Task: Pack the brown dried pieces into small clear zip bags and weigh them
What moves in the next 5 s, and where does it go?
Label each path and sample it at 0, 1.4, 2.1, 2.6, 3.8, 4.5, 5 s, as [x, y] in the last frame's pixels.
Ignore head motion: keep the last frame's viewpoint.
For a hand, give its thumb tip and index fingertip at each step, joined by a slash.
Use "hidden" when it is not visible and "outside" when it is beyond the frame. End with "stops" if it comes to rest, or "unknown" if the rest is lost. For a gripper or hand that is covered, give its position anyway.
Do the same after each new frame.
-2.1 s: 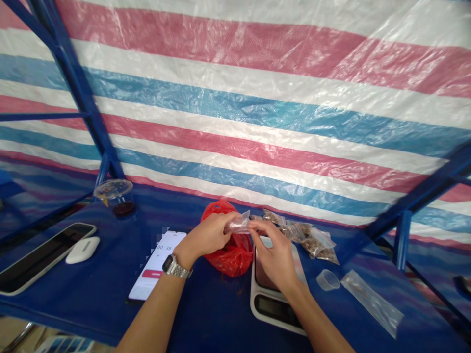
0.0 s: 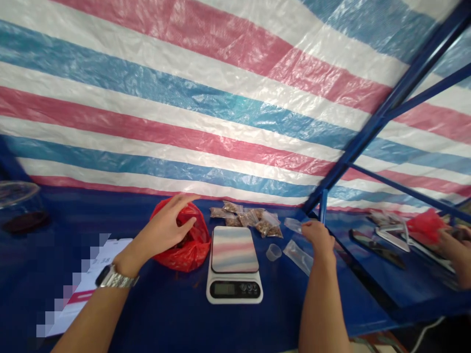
small clear zip bag: [254, 216] [226, 211] [219, 217] [213, 220] [200, 216] [196, 225] [198, 221]
left hand: [195, 216]/[200, 196] [217, 223]/[222, 223] [218, 232]/[213, 232] [211, 227]/[209, 233] [185, 208]/[185, 191] [194, 235]/[201, 225] [193, 232]/[206, 214]
right hand: [303, 227]/[299, 226] [233, 208]/[238, 201] [210, 225]/[218, 215] [210, 224]/[217, 215] [206, 226]/[208, 218] [207, 227]/[203, 227] [209, 224]/[202, 221]

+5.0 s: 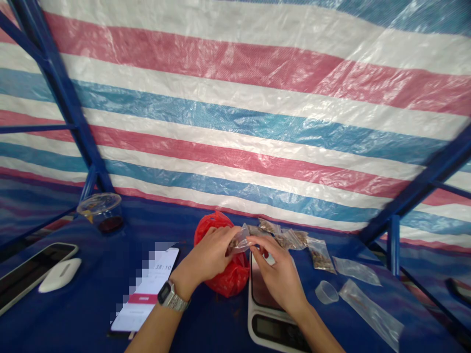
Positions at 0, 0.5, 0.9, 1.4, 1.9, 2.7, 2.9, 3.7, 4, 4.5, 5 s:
small clear zip bag: [240, 240] [238, 238] [239, 238] [240, 237] [270, 224] hidden hidden [344, 251] stops
small clear zip bag: [320, 254] [320, 254] [320, 254] [320, 254] [320, 254] [320, 254] [319, 256] [288, 232] [259, 250] [263, 252] [247, 239]
left hand: [233, 251]/[246, 232] [232, 245]/[244, 229] [232, 247]/[244, 226] [223, 241]/[244, 227] [222, 242]/[242, 215] [223, 240]/[243, 220] [224, 239]/[244, 221] [251, 242]/[258, 241] [257, 246]/[253, 255] [254, 248]/[249, 256] [236, 222]/[233, 231]
right hand: [252, 246]/[244, 241] [252, 247]/[243, 240] [255, 246]/[245, 239] [253, 248]/[244, 239] [289, 226]/[285, 225] [320, 247]/[314, 236] [318, 248]/[311, 241] [288, 230]/[284, 233] [252, 253]/[255, 257] [260, 244]/[261, 250] [258, 244]/[256, 236]

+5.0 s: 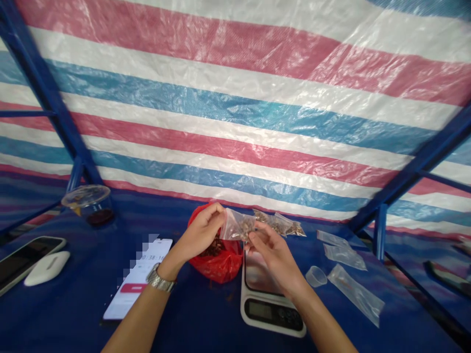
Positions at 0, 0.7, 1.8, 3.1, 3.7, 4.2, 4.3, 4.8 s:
small clear zip bag: [238, 227] [237, 230] [230, 218] [314, 243] stops
small clear zip bag: [281, 225] [281, 225] [281, 225] [281, 225] [284, 224] [260, 215] [242, 223] [241, 239]
left hand: [229, 212]/[226, 221] [232, 238]/[240, 223] [224, 230]/[230, 215] [233, 225]/[238, 209] [235, 228]/[244, 220] [238, 218]/[241, 212] [236, 216]/[243, 217] [251, 236]/[255, 226]
right hand: [250, 233]/[249, 225] [242, 239]/[244, 226] [243, 246]/[238, 221] [328, 240]/[316, 226] [284, 235]/[279, 234] [274, 230]/[267, 215] [258, 247]/[248, 232] [256, 233]/[252, 233]

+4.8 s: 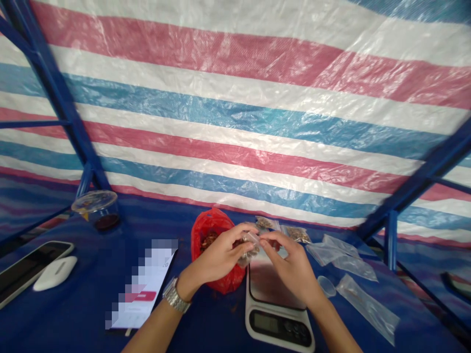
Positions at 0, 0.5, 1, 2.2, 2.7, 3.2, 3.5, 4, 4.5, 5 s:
small clear zip bag: [248, 248] [253, 241] [248, 242] [249, 236] [232, 226] [233, 228] [234, 224] stops
left hand: [256, 243]/[261, 233] [252, 235]/[249, 235] [260, 240]/[256, 252] [251, 251]/[254, 221] [232, 236]/[237, 219] [229, 240]/[239, 220] [229, 235]/[239, 213] [228, 237]/[240, 212] [226, 232]/[239, 211] [222, 231]/[238, 211]
right hand: [262, 240]/[258, 239] [260, 240]/[259, 246] [256, 249]/[258, 253] [254, 241]/[259, 229] [246, 253]/[243, 229] [246, 254]/[242, 229] [247, 253]/[244, 227] [247, 257]/[244, 228] [245, 262]/[239, 231] [250, 253]/[244, 228]

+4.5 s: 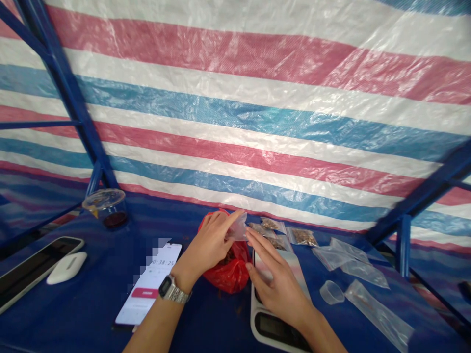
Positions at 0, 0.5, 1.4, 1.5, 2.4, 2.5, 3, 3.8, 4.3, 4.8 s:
small clear zip bag: [238, 227] [241, 225] [280, 224] [309, 225] [323, 240] [326, 242] [340, 257] stops
small clear zip bag: [302, 236] [302, 236] [302, 236] [302, 236] [303, 237] [305, 236] [263, 223] [255, 229] [261, 234] [257, 240]
left hand: [231, 233]/[244, 213] [227, 233]/[243, 213] [230, 238]/[248, 210] [228, 237]/[247, 209] [232, 237]/[251, 217] [233, 237]/[252, 219] [251, 229]/[254, 231] [260, 240]/[261, 242] [263, 242]/[259, 244] [251, 247]/[251, 250]
right hand: [251, 265]/[245, 234] [255, 256]/[249, 230] [300, 231]/[294, 228] [329, 235]/[324, 232] [309, 243]/[305, 242] [310, 240]/[307, 236] [277, 244]/[274, 219] [256, 250]/[255, 246] [259, 248]/[256, 249] [258, 247]/[257, 257]

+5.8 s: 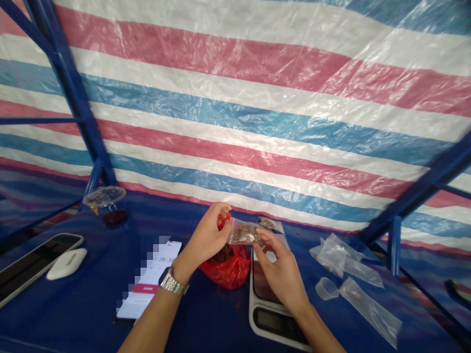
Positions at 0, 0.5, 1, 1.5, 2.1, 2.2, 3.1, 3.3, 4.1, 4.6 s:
small clear zip bag: [245, 233] [238, 224] [237, 225] [232, 226] [240, 237] [242, 237] [252, 234] [286, 222] [337, 247] [340, 254]
red plastic bag of brown dried pieces: [224, 253] [225, 251] [225, 242] stops
left hand: [229, 222]/[233, 212] [235, 231]/[240, 217] [244, 234]/[241, 229] [242, 234]/[240, 222] [241, 245]/[249, 234] [240, 243]/[250, 235] [246, 242]/[254, 224] [240, 232]/[247, 214] [236, 224]/[244, 217] [233, 220]/[240, 218]
right hand: [255, 243]/[254, 231] [255, 254]/[245, 250] [260, 257]/[248, 256] [266, 255]/[254, 239] [253, 257]/[244, 235] [257, 255]/[242, 242] [266, 237]/[262, 237] [303, 228]/[299, 227] [360, 253]/[347, 246] [381, 259]/[369, 249]

